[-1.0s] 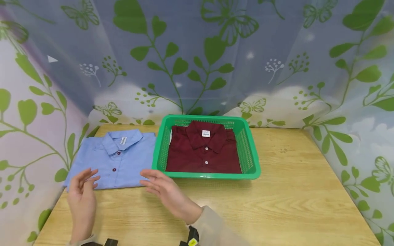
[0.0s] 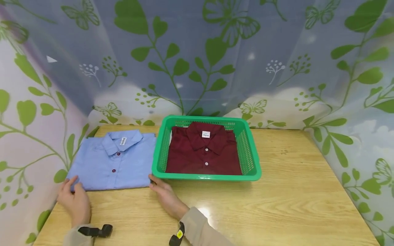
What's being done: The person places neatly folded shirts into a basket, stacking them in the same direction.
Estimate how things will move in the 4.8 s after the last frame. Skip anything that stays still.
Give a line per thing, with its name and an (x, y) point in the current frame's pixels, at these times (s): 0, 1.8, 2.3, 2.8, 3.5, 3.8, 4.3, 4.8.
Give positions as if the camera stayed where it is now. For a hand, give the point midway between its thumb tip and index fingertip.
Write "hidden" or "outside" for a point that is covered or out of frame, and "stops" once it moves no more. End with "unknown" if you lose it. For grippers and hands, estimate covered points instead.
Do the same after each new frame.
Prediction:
folded light blue shirt: (114, 163) (111, 187) (107, 210) (107, 211) (106, 206) (107, 202) (107, 200) (106, 208)
left hand: (83, 177) (68, 208) unknown
right hand: (153, 176) (153, 205) (156, 234) (162, 199) (156, 189) (156, 183) (157, 178) (155, 191)

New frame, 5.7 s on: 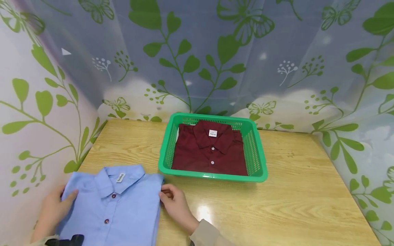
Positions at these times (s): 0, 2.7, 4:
folded light blue shirt: (109, 211) (99, 219) (189, 159)
left hand: (80, 185) (67, 200) (155, 143)
right hand: (161, 188) (142, 192) (226, 144)

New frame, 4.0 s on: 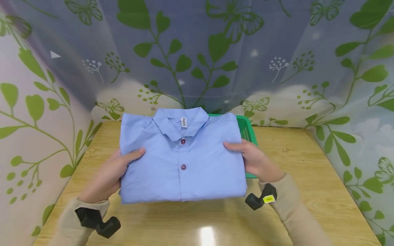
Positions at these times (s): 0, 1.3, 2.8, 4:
folded light blue shirt: (183, 158) (206, 144) (206, 149) (206, 149)
left hand: (149, 144) (183, 132) (192, 135) (187, 149)
right hand: (220, 142) (233, 136) (233, 124) (236, 140)

